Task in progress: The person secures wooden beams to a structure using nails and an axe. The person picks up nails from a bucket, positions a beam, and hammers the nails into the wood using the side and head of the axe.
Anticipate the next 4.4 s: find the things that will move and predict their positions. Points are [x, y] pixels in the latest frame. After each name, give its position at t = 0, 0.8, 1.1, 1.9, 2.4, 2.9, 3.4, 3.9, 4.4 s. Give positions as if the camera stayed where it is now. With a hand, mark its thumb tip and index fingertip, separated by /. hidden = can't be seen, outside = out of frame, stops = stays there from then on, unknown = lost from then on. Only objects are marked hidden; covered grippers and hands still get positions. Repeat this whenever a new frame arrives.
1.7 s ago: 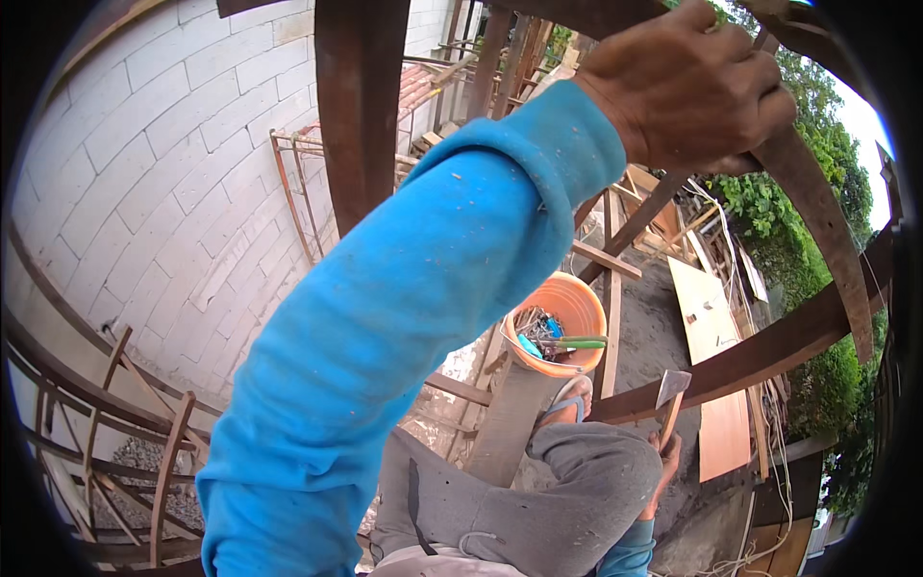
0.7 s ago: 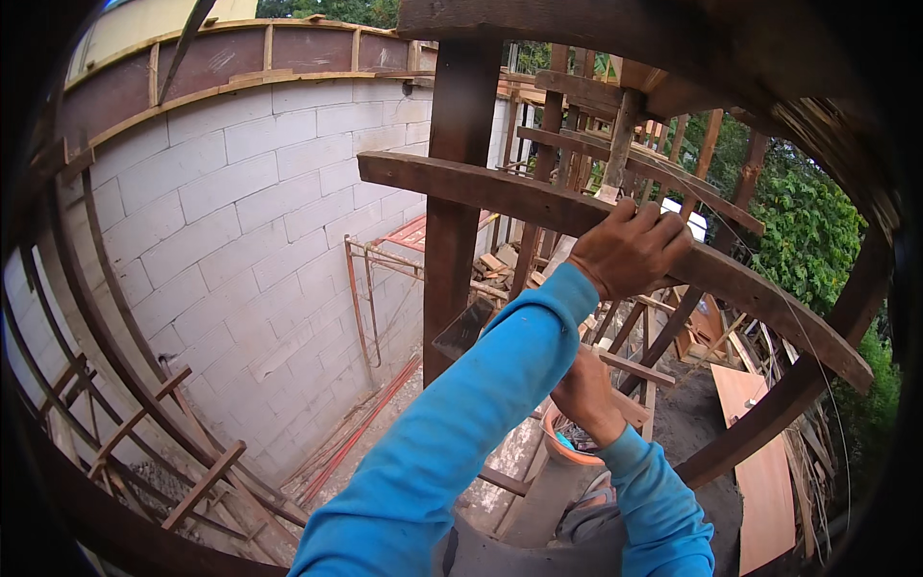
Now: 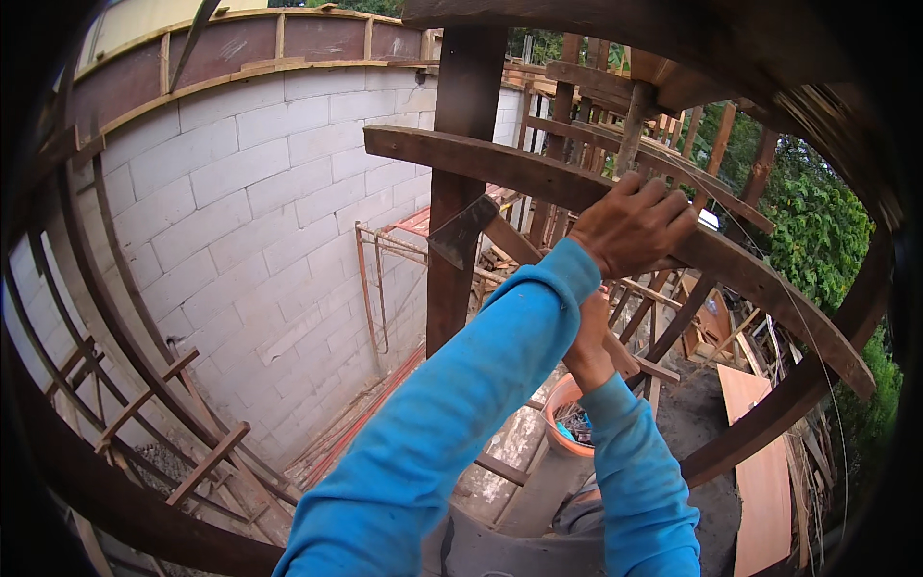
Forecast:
axe with wooden handle: [509, 239] [504, 267] [498, 267] [570, 341] [642, 408] [692, 401] [686, 414] [682, 414] [672, 424]
left hand: [673, 251]/[681, 216] [665, 256]/[679, 221] [665, 258]/[678, 222] [678, 266]/[691, 216] [556, 355]/[556, 345] [565, 410]/[570, 410] [571, 410]/[569, 411] [581, 409]/[578, 410] [573, 407]/[571, 408]
right hand: [539, 295]/[551, 282] [558, 326]/[569, 302] [553, 323]/[561, 303] [551, 345]/[560, 320] [651, 441]/[664, 426] [678, 441]/[690, 440] [675, 446]/[688, 445] [674, 445]/[687, 443] [669, 452]/[684, 448]

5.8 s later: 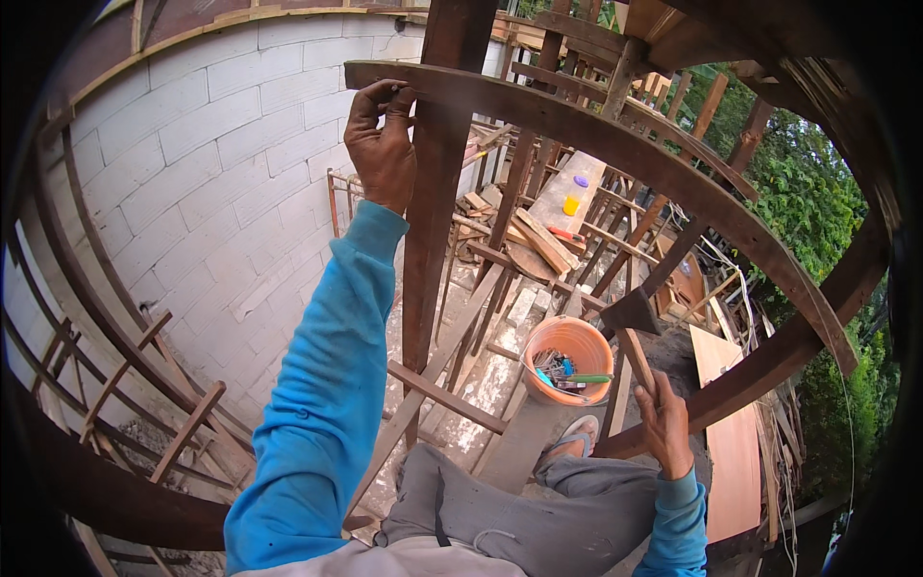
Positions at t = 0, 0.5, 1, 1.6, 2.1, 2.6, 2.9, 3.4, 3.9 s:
axe with wooden handle: [633, 346] [632, 322] [643, 343] [656, 402] [681, 393] [676, 406] [677, 393] [666, 380] [685, 364]
metal nail: [402, 98] [406, 83] [466, 153] hidden hidden hidden hidden hidden hidden
metal nail: hidden hidden hidden hidden hidden hidden [562, 332] [437, 153] [418, 89]
left hand: [409, 91]/[403, 84] [408, 83]/[413, 81] [454, 146]/[459, 144] [543, 370]/[543, 370] [553, 359]/[551, 362] [566, 346]/[567, 344] [554, 324]/[555, 321] [421, 155]/[410, 141] [402, 86]/[407, 80]
right hand: [641, 388]/[648, 378] [626, 383]/[624, 381] [643, 389]/[654, 380] [657, 433]/[670, 423] [663, 428]/[673, 426] [663, 435]/[674, 434] [664, 426]/[674, 424] [657, 416]/[667, 414] [666, 392]/[672, 391]

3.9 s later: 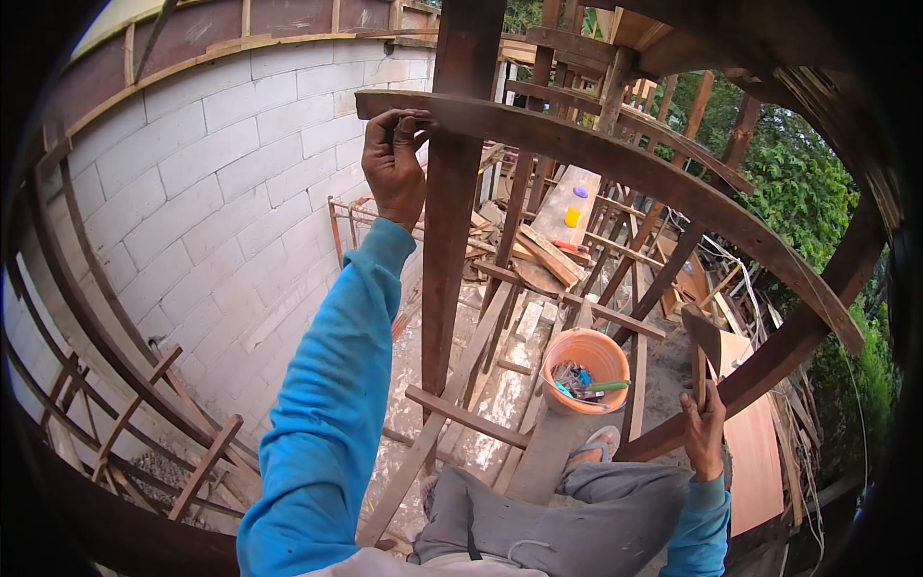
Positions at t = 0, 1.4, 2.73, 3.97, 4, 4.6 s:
axe with wooden handle: [699, 364] [560, 208] [449, 167] [624, 210] [624, 209] [488, 238]
left hand: [409, 118]/[412, 112] [428, 114]/[429, 107] [450, 130]/[447, 114] [444, 137]/[427, 90] [443, 135]/[428, 90] [443, 132]/[443, 92]
right hand: [684, 392]/[690, 390] [581, 272]/[600, 272] [522, 226]/[542, 208] [642, 265]/[657, 256] [643, 265]/[657, 256] [524, 290]/[549, 275]

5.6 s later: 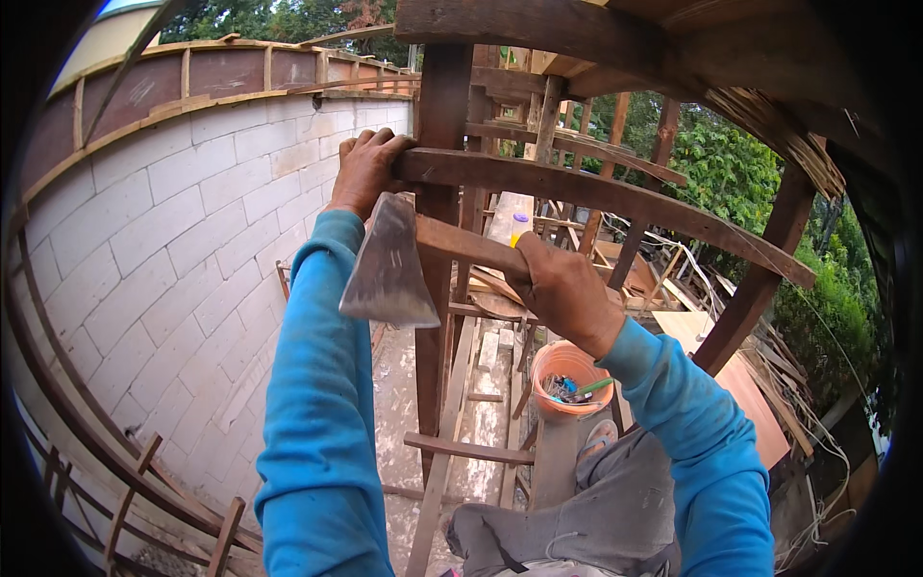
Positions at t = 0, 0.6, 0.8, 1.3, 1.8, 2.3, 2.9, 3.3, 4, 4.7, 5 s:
axe with wooden handle: [450, 242] [431, 306] [460, 210] [435, 331] [462, 211] [448, 255] [448, 257] [428, 299] [448, 289] [432, 312] [451, 261]
right hand: [511, 280]/[527, 259] [508, 297]/[518, 278] [523, 246]/[531, 233] [505, 289]/[517, 272] [522, 257]/[530, 240] [505, 292]/[519, 271] [504, 280]/[521, 267] [488, 298]/[508, 279] [500, 291]/[517, 277] [495, 303]/[510, 283] [504, 282]/[519, 263]

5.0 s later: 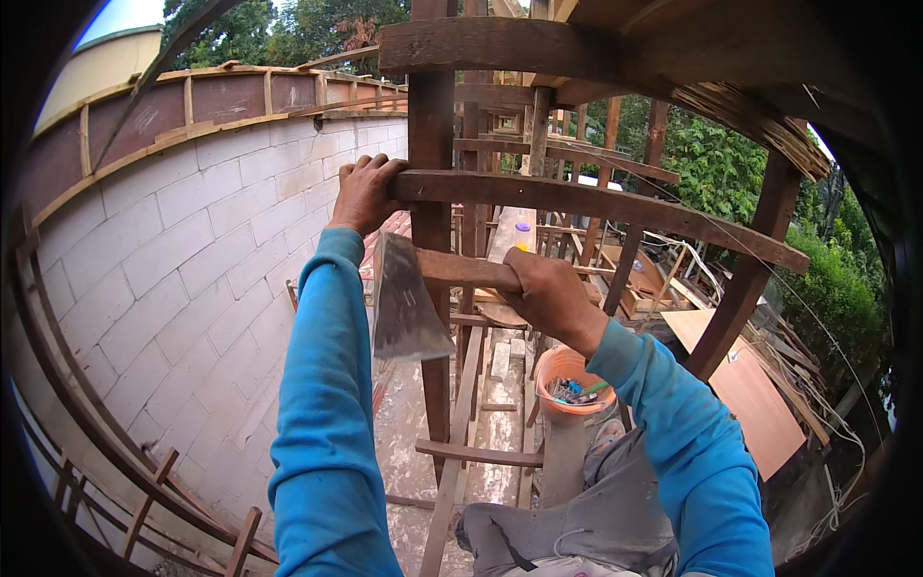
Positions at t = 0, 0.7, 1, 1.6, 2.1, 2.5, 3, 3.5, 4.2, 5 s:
axe with wooden handle: [450, 270] [455, 267] [446, 314] [494, 218] [473, 265] [500, 261] [513, 231] [502, 261] [480, 283] [491, 258]
right hand: [500, 288]/[512, 269] [508, 286]/[520, 271] [510, 326]/[517, 308] [552, 244]/[556, 239] [540, 260]/[543, 253] [554, 262]/[556, 255] [562, 250]/[567, 246] [538, 295]/[550, 284] [517, 308]/[531, 292] [521, 295]/[535, 281]

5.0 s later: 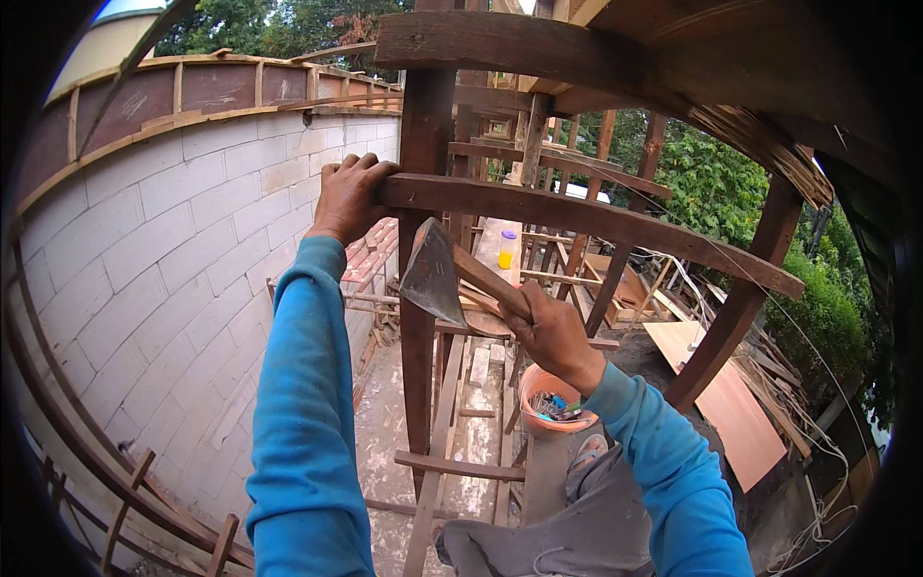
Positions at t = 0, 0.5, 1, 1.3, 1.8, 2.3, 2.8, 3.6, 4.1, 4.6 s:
axe with wooden handle: [476, 274] [450, 286] [457, 281] [442, 317] [453, 300] [443, 303] [417, 340] [442, 268] [425, 331] [436, 233]
right hand: [507, 314]/[522, 300] [491, 324]/[510, 307] [494, 319]/[511, 302] [481, 334]/[497, 312] [487, 303]/[503, 288] [477, 318]/[494, 302] [474, 344]/[485, 324] [490, 300]/[503, 283] [479, 326]/[493, 310] [481, 297]/[493, 285]

